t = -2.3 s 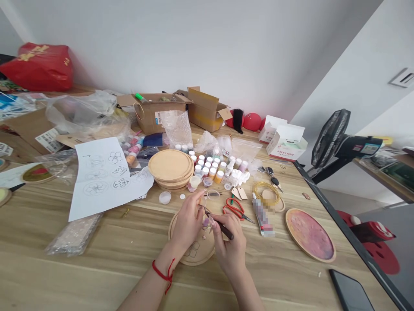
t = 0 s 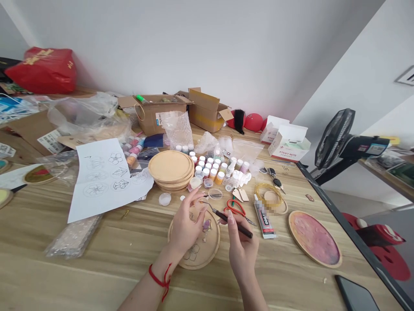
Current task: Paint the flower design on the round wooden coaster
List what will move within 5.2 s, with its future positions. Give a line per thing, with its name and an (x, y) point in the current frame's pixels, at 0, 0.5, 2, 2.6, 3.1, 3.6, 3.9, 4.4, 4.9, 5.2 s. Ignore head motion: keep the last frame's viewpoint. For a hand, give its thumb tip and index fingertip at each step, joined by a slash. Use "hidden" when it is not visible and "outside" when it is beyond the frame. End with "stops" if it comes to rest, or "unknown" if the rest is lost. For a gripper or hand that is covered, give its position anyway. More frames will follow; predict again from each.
dark-handled craft tweezers: (231, 221) (221, 230) (221, 232) (221, 229) (220, 228) (223, 224) (222, 225) (221, 226) (218, 231) (218, 231)
right hand: (229, 219)/(223, 218) (216, 229)/(212, 226) (218, 230)/(214, 227) (220, 228)/(215, 227) (219, 227)/(213, 224) (221, 224)/(215, 220) (219, 225)/(214, 220) (217, 226)/(212, 220) (217, 229)/(210, 226) (214, 228)/(209, 223)

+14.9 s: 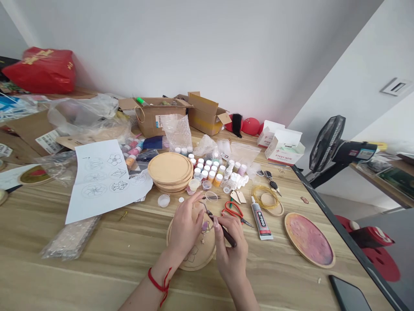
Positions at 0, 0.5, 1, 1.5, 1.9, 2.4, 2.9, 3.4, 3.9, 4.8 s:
left hand: (200, 209)/(200, 193) (199, 209)/(201, 193) (199, 211)/(204, 196) (199, 210)/(204, 197) (198, 211)/(204, 197) (200, 211)/(205, 197) (199, 211)/(203, 196) (200, 212)/(204, 196) (201, 214)/(208, 199) (200, 212)/(205, 196)
right hand: (217, 227)/(212, 224) (216, 227)/(211, 224) (215, 228)/(211, 228) (215, 228)/(210, 227) (214, 229)/(208, 228) (214, 229)/(209, 229) (213, 231)/(209, 229) (214, 230)/(210, 230) (225, 221)/(219, 233) (221, 227)/(216, 232)

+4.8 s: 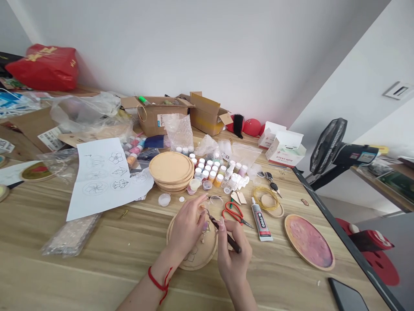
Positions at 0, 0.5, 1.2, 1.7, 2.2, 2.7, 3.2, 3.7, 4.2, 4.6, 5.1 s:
dark-handled craft tweezers: (224, 232) (220, 234) (219, 236) (219, 237) (219, 235) (218, 233) (216, 236) (217, 235) (212, 235) (219, 233) (227, 224)
right hand: (222, 227)/(216, 232) (218, 230)/(213, 235) (217, 230)/(212, 237) (216, 230)/(212, 234) (217, 228)/(213, 234) (216, 229)/(212, 231) (214, 235)/(208, 233) (214, 231)/(208, 230) (209, 231)/(203, 231) (214, 228)/(211, 230) (232, 214)/(221, 225)

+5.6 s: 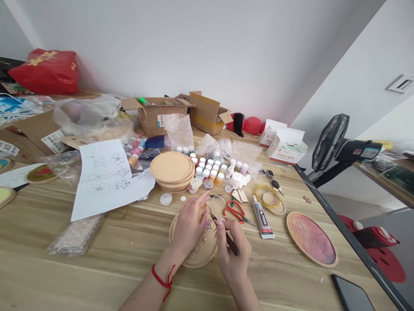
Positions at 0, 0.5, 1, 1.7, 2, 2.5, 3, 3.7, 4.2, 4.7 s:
dark-handled craft tweezers: (224, 233) (219, 237) stops
right hand: (220, 225)/(216, 233) (217, 228)/(211, 234) (214, 228)/(210, 234) stops

